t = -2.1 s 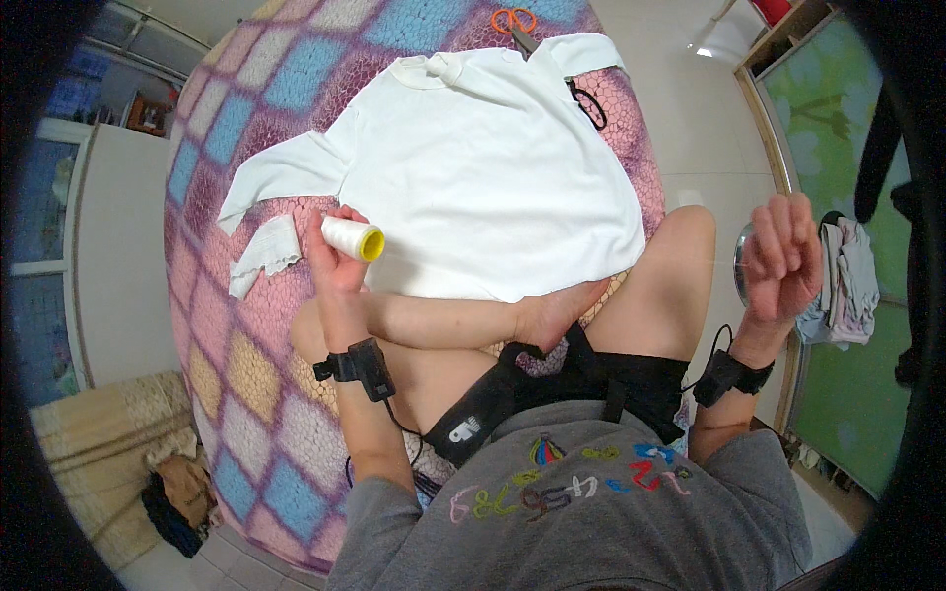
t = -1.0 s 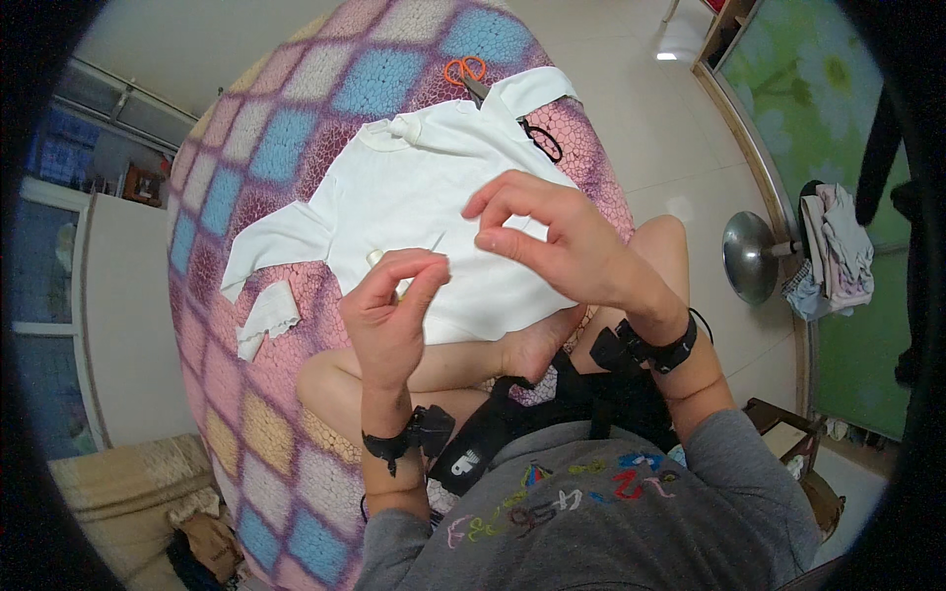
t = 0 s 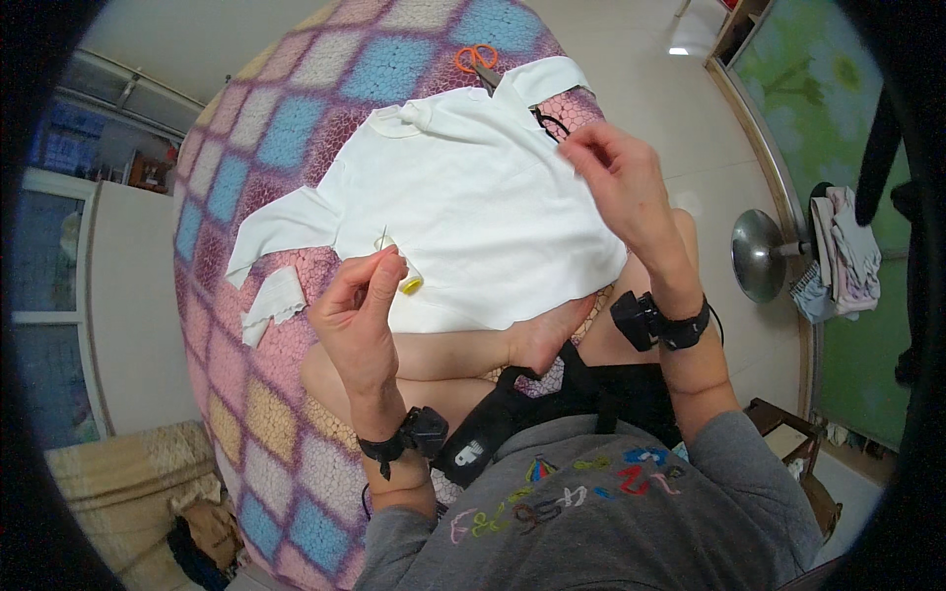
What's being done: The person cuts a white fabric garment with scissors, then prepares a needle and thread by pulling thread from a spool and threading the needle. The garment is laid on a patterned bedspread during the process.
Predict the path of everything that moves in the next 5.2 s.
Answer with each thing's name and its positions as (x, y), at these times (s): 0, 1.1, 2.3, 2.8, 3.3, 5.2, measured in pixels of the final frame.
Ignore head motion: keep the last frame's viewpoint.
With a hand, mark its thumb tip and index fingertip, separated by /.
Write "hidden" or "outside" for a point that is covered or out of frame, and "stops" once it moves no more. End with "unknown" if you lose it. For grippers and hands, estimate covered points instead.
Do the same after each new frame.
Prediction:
metal sewing needle: (384, 241) (420, 273) (443, 315) (422, 268) (449, 298) (444, 305)
strand of white thread: (480, 192) (503, 183) (460, 287) (445, 277) (444, 277) (536, 393)
left hand: (394, 263)/(390, 250) (441, 281)/(434, 275) (481, 314)/(472, 312) (413, 272)/(419, 252) (411, 294)/(431, 266) (436, 311)/(441, 282)
right hand: (565, 151)/(571, 140) (525, 181)/(516, 161) (487, 293)/(476, 286) (462, 284)/(453, 277) (455, 273)/(454, 276) (692, 420)/(703, 438)

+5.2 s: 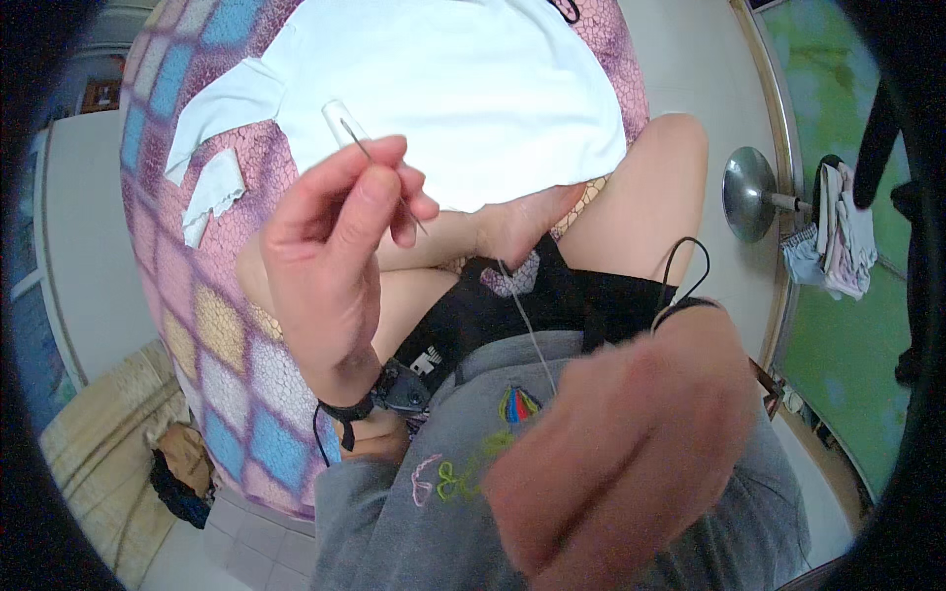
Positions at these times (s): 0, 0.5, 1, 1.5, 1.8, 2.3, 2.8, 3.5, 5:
white thread spool with yellow core: (347, 131) (347, 131) (347, 131) (347, 131) (347, 131) (347, 131) (347, 131) (347, 131) (316, 120)
metal sewing needle: (383, 174) (354, 109) (347, 115) (347, 117) (351, 115) (391, 178) (425, 220) hidden hidden
strand of white thread: (528, 325) (347, 108) (335, 119) (333, 117) (338, 115) (364, 123) (401, 147) (543, 125) hidden
left hand: (369, 183)/(381, 139) (356, 139)/(363, 96) (357, 155)/(347, 101) (360, 158)/(346, 102) (368, 159)/(351, 101) (321, 136)/(334, 84) (389, 153)/(392, 134) (480, 172)/(493, 124) (337, 117)/(324, 111)
right hand: (760, 406)/(778, 444) (387, 89)/(392, 89) (384, 135)/(413, 138) (369, 146)/(412, 149) (372, 135)/(406, 135) (396, 108)/(395, 126) (413, 160)/(410, 171) (605, 97)/(552, 63) unknown

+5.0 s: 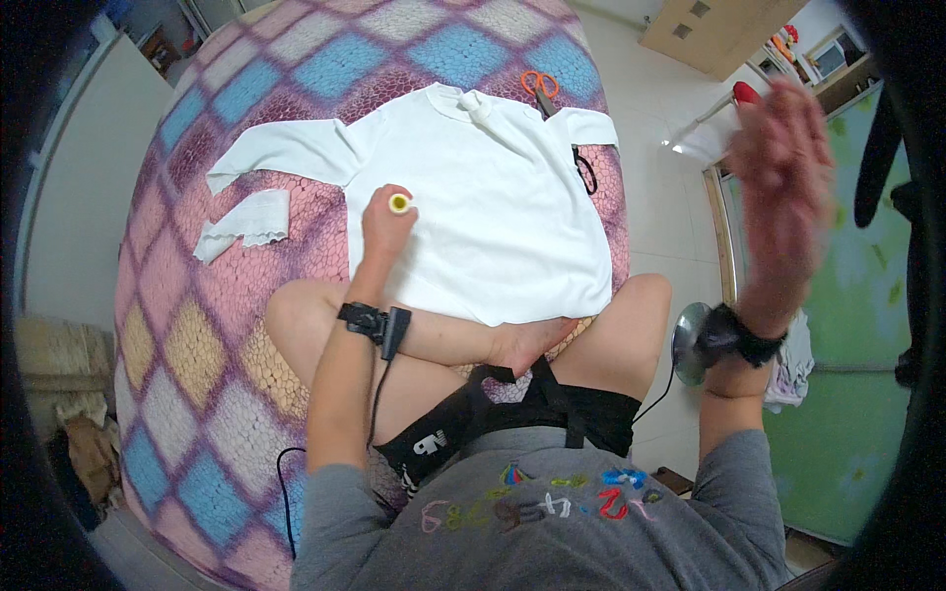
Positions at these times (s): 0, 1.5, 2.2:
white thread spool with yellow core: (399, 204) (234, 284) (332, 313)
left hand: (412, 209)/(404, 199) (211, 264)/(200, 272) (682, 159)/(682, 144)
right hand: (791, 124)/(769, 77) (855, 197)/(851, 168) (843, 53)/(821, 39)

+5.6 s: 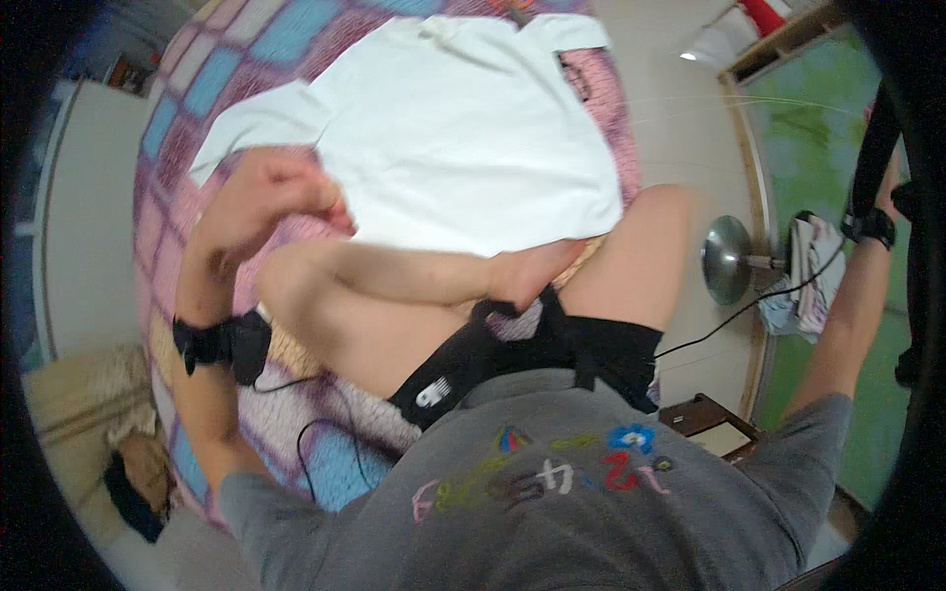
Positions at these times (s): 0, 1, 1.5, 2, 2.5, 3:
strand of white thread: (732, 102) (748, 119) (798, 115) (860, 117) hidden (757, 86)
left hand: (325, 193)/(338, 206) (433, 207)/(428, 212) (423, 208)/(429, 198) (784, 133)/(777, 102) (853, 103)/(848, 117) (483, 83)/(484, 98)

